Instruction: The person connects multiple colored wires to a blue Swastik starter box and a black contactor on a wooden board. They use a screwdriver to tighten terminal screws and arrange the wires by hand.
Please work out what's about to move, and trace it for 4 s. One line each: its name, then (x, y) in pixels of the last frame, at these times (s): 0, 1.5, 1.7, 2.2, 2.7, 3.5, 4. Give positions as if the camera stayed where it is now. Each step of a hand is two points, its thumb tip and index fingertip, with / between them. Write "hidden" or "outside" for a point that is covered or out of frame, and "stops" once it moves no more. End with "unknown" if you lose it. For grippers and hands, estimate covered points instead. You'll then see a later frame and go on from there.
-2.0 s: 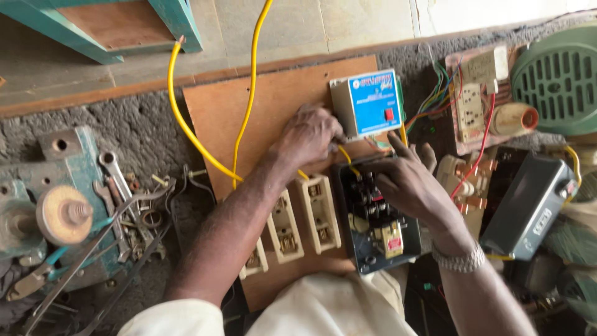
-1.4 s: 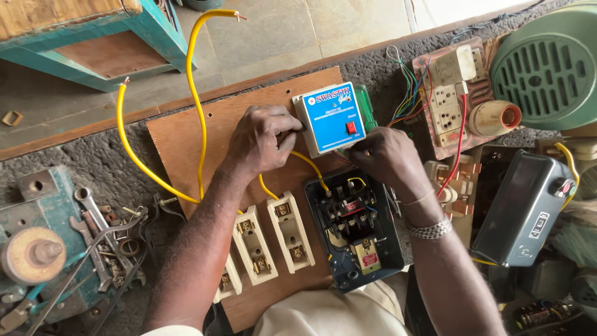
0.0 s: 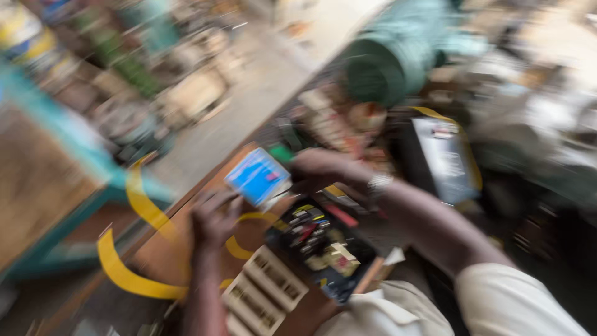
thin red wire: hidden (221, 236) (224, 240) (222, 237) (220, 237) (264, 242) (280, 234)
thin blue wire: hidden (189, 233) (203, 236) (214, 221) (329, 156) (335, 133) (335, 133)
thin yellow wire: hidden (234, 219) (212, 233) (235, 215) (336, 161) (344, 142) (344, 142)
left hand: (237, 199)/(236, 195) (206, 241)/(192, 234) (222, 245)/(210, 242) (237, 239)/(228, 226) (166, 249)/(168, 236) (252, 260)/(253, 249) (276, 255)/(275, 251)
right hand: (296, 189)/(304, 185) (264, 228)/(249, 214) (242, 239)/(237, 229) (249, 230)/(244, 222) (359, 130)/(366, 105) (281, 222)/(277, 220) (311, 200)/(294, 203)

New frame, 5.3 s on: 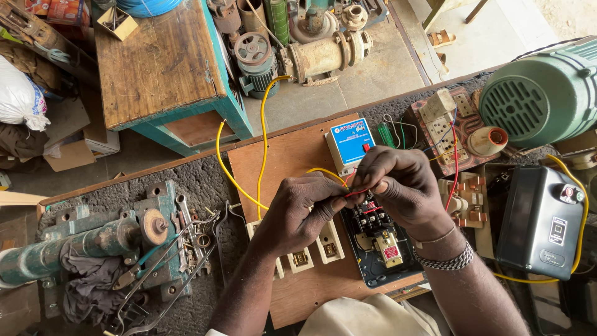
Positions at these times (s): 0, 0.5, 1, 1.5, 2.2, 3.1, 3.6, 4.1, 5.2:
thin red wire: (357, 191) (352, 158) (403, 126) (386, 129) (383, 135) (384, 140) (386, 145) (373, 145) (365, 147)
left hand: (348, 202)/(351, 198) (362, 168)/(363, 157) (349, 169)/(350, 160) (341, 170)/(343, 167) (339, 177)/(345, 173) (346, 201)/(342, 207) (344, 202)/(342, 201) (357, 176)/(356, 172) (359, 173)/(355, 167)
right hand: (381, 188)/(373, 189) (360, 186)/(350, 156) (392, 163)/(377, 147) (374, 161)/(371, 159) (373, 166)/(367, 167) (372, 172)/(367, 174) (385, 170)/(384, 161) (364, 198)/(366, 178) (371, 172)/(365, 165)

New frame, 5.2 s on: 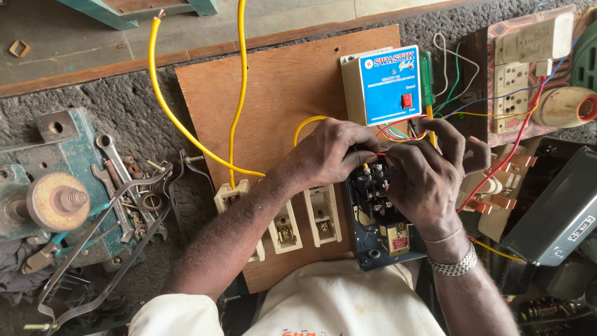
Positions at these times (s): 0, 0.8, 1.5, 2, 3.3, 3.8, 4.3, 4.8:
green-handled screwdriver with yellow shaft: (429, 110) (429, 110) (429, 110) (429, 110) (429, 110) (429, 110) (448, 120) (443, 136)
thin red wire: (396, 122) (405, 119) (407, 117) (406, 118) (406, 118) (412, 118) stops
left hand: (379, 162)/(374, 149) (367, 157)/(365, 155) (362, 162)/(360, 163) (360, 165)/(356, 168) (371, 164)/(367, 165) (366, 163)/(356, 171) (363, 165)/(360, 168) (367, 163)/(361, 168)
right hand: (396, 161)/(391, 153) (388, 186)/(385, 165) (378, 196)/(375, 165) (378, 197)/(374, 166) (405, 172)/(402, 153) (450, 138)/(452, 126) (448, 133)/(455, 127) (430, 180)/(427, 172)

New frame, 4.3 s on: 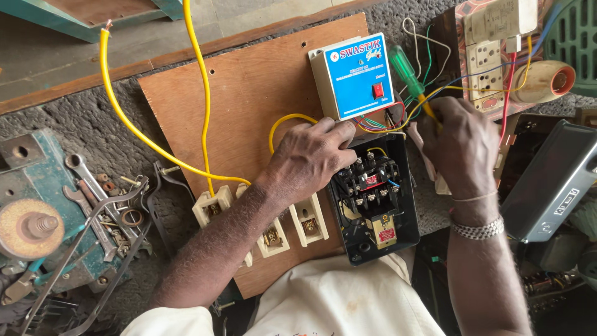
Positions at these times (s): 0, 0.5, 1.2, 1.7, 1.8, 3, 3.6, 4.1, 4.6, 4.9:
red-handled screwdriver: hidden hidden (412, 181) (472, 165) (486, 173) (431, 207) (421, 200) (403, 207) (424, 197) (435, 195)
green-handled screwdriver with yellow shaft: (425, 104) (421, 121) stops
left hand: (341, 158)/(339, 161) (345, 156)/(341, 161) (340, 154)/(348, 162) (352, 151)/(348, 159) (358, 152)/(352, 158) (362, 149)/(351, 152) (359, 149)/(347, 153) (355, 150)/(345, 156) (358, 155)/(344, 161) (363, 155)/(350, 160)
right hand: (426, 117)/(433, 111) (413, 166)/(409, 159) (406, 194)/(413, 165) (506, 186)/(519, 177) (517, 185)/(537, 173) (441, 205)/(529, 228) (433, 210)/(465, 186) (424, 245)/(443, 230) (449, 211)/(480, 203) (459, 210)/(499, 196)

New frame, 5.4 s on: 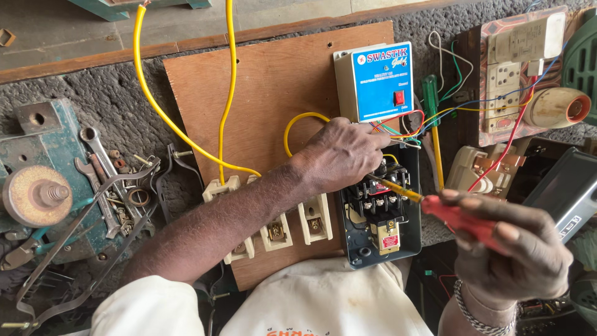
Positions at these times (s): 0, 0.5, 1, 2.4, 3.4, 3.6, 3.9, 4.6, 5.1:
red-handled screwdriver: (438, 207) (422, 213) (427, 213) (408, 217) (407, 221) (404, 235) (404, 243) (407, 229) (417, 241)
left hand: (372, 159)/(357, 164) (374, 157)/(359, 163) (361, 156)/(352, 158) (370, 156)/(357, 162) (358, 156)/(354, 168) (359, 159)/(352, 169) (351, 163)/(354, 170) (356, 157)/(351, 164) (352, 156)/(352, 164)
right hand: (468, 230)/(499, 220) (444, 244)/(466, 235) (451, 226)/(481, 222) (409, 216)/(455, 231) (410, 223)/(443, 234) (395, 227)/(446, 255) (385, 243)/(437, 270) (396, 229)/(456, 254) (446, 294)/(430, 262)

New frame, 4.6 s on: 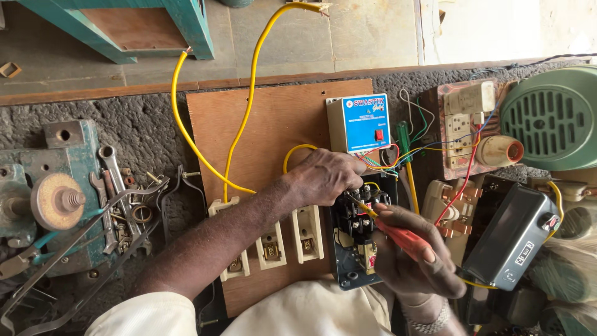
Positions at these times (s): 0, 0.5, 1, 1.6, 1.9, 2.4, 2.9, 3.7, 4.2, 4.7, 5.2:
red-handled screwdriver: (388, 226) (397, 231) (398, 233) (399, 242) (411, 224) (396, 235) (390, 251) (374, 232) (467, 234) (412, 185) (410, 204)
thin red wire: (381, 147) (380, 147) (381, 148) (380, 149) (381, 150) (378, 152) (377, 153) (379, 152) (378, 153) (374, 159) (374, 159)
left hand: (343, 183)/(339, 188) (339, 182)/(340, 189) (337, 187)/(346, 191) (336, 183)/(343, 193) (336, 187)/(346, 192) (336, 190)/(341, 194) (332, 191)/(341, 195) (335, 189)/(340, 196) (341, 186)/(335, 190) (342, 173)/(346, 169) (340, 181)/(336, 172)
right hand: (380, 229)/(427, 240) (420, 264)/(408, 253) (420, 258)/(409, 254) (422, 261)/(410, 257) (479, 243)/(421, 241) (422, 269)/(404, 259) (412, 275)/(402, 262) (415, 235)/(396, 242) (544, 229)/(515, 229) (402, 179)/(420, 168) (340, 224)/(343, 196)

